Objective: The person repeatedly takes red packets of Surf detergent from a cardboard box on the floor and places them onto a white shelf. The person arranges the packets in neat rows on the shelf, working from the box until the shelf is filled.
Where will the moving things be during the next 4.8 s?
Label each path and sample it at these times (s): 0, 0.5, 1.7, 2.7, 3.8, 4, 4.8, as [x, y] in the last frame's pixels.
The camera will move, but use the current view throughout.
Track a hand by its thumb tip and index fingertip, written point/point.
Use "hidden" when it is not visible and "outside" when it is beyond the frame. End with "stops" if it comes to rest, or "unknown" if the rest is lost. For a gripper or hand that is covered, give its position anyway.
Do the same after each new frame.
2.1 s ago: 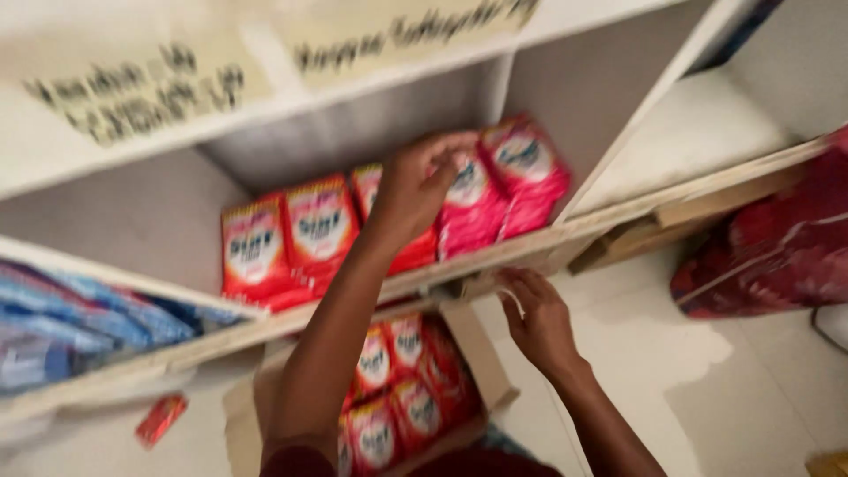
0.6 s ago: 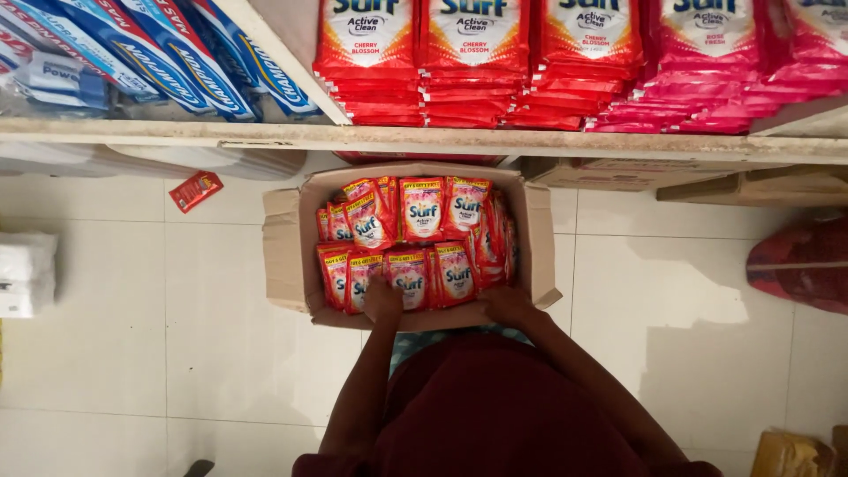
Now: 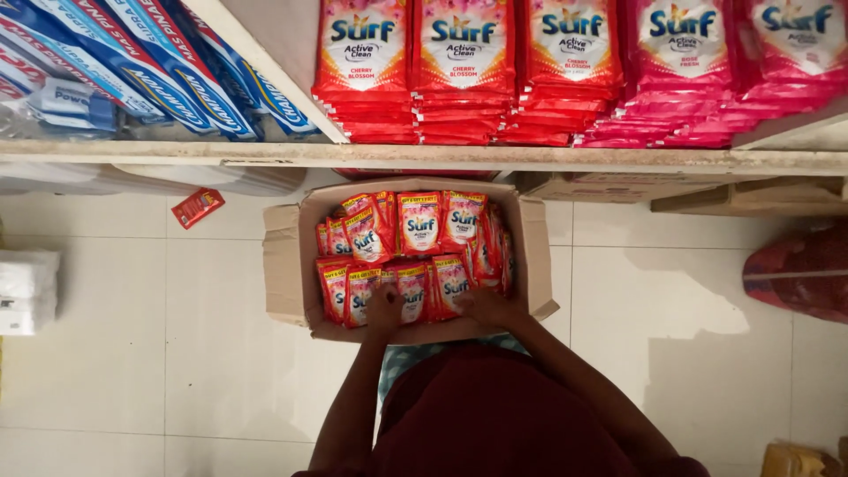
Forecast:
pink Surf detergent packet: [409, 291] [440, 269] [575, 197] outside [699, 40] stops
left hand: [401, 293]/[394, 291] [425, 265]/[422, 266] [561, 228]/[548, 158] outside [739, 87]/[767, 30] [705, 190]/[741, 169] [382, 253]/[381, 253]
right hand: [458, 312]/[453, 304] [445, 273]/[444, 258] [601, 228]/[600, 189] outside [807, 38]/[817, 2] [807, 113]/[817, 82] [472, 309]/[469, 306]

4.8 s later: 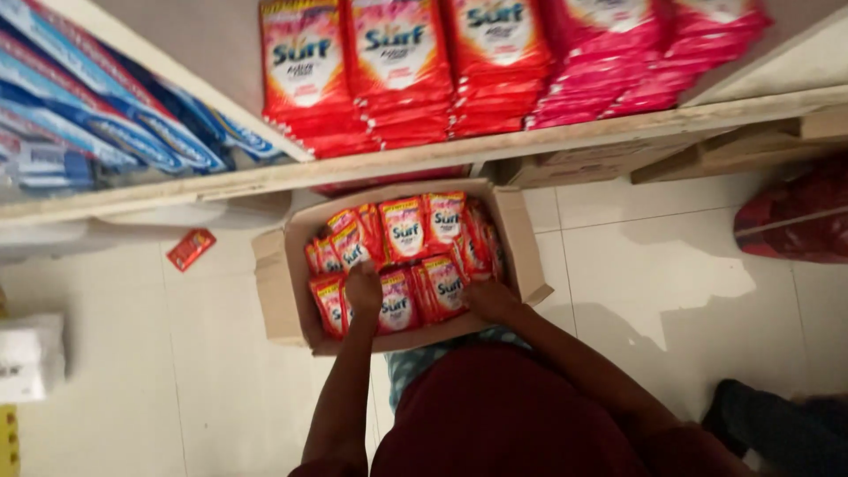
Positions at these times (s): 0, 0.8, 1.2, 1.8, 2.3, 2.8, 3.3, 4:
pink Surf detergent packet: [395, 301] [395, 301] [398, 293] [430, 273] [454, 285] [455, 275] [447, 272] [445, 271]
left hand: [371, 262]/[370, 262] [388, 290]/[384, 275] [399, 287]/[396, 284] [404, 253]/[407, 235] [435, 259]/[436, 251] [451, 289]/[454, 268] [432, 259]/[431, 250] [427, 257]/[426, 247]
right hand: [468, 304]/[465, 302] [473, 314]/[468, 309] [458, 303]/[450, 289] [441, 286]/[436, 278] [456, 261]/[461, 256] [456, 245]/[461, 247] [443, 246]/[456, 236] [447, 268]/[451, 257]

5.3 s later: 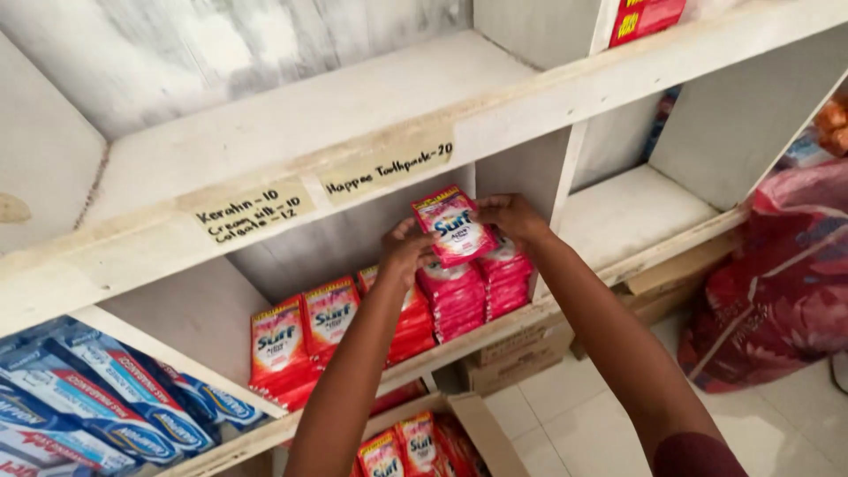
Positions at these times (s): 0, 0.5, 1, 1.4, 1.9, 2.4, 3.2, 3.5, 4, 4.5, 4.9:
pink Surf detergent packet: [453, 225] [476, 217] [477, 231] [477, 224] [476, 243] stops
red Surf detergent packet: outside outside outside outside outside outside outside outside outside [371, 470] [390, 471]
left hand: [437, 233]/[423, 218] [464, 231]/[464, 220] [467, 236]/[466, 224] [438, 210]/[438, 201] [395, 288]/[407, 275] outside outside outside outside outside/[358, 462] outside/[374, 457]
right hand: [472, 214]/[470, 209] [494, 204]/[492, 190] [492, 222]/[485, 214] [497, 224]/[486, 211] [478, 238]/[466, 225] [433, 436]/[424, 418] outside outside outside outside/[390, 469] outside/[402, 465]

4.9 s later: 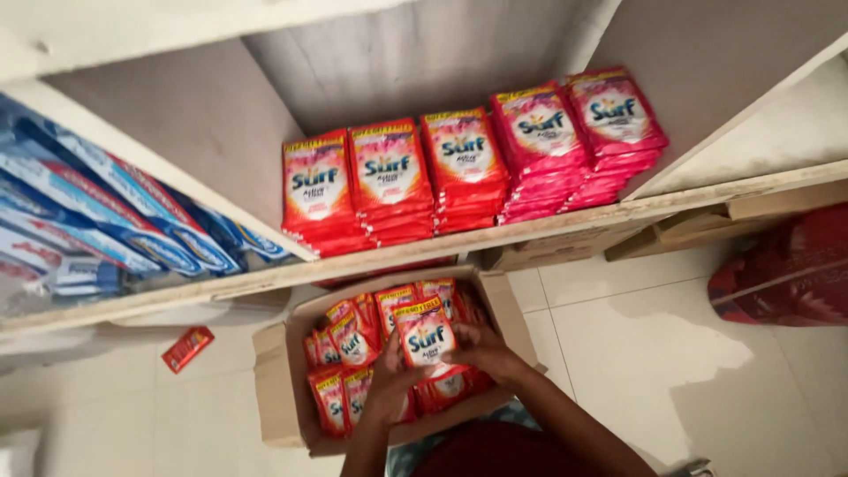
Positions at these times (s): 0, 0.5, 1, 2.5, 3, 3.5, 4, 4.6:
red Surf detergent packet: [427, 338] [435, 332] [460, 189] [464, 164] stops
red Surf detergent packet: [449, 387] [449, 387] [449, 387] [449, 387] [449, 387] [449, 387] [437, 377] [408, 349]
left hand: [432, 364]/[410, 320] [439, 367]/[431, 334] [447, 228]/[432, 197] [430, 262]/[425, 253] [413, 392]/[413, 397] [442, 388]/[436, 386] [438, 384]/[436, 386] [404, 357]/[399, 341]
right hand: [443, 358]/[436, 333] [447, 321]/[442, 315] [485, 146]/[489, 148] [508, 231]/[508, 223] [486, 367]/[487, 371] [475, 390]/[477, 383] [461, 397]/[455, 388] [432, 359]/[429, 349]

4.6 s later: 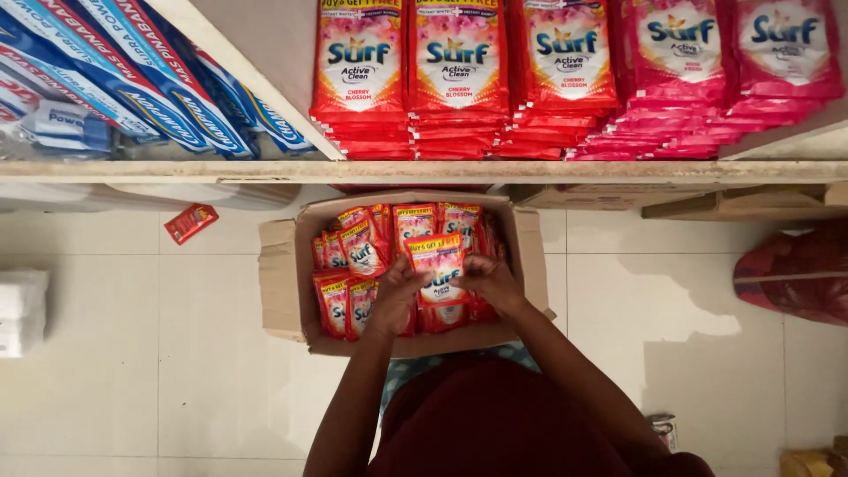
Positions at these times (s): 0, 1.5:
red Surf detergent packet: [437, 270] [374, 27]
left hand: [428, 275]/[423, 258] [344, 31]/outside
right hand: [454, 280]/[452, 269] [400, 13]/[403, 7]

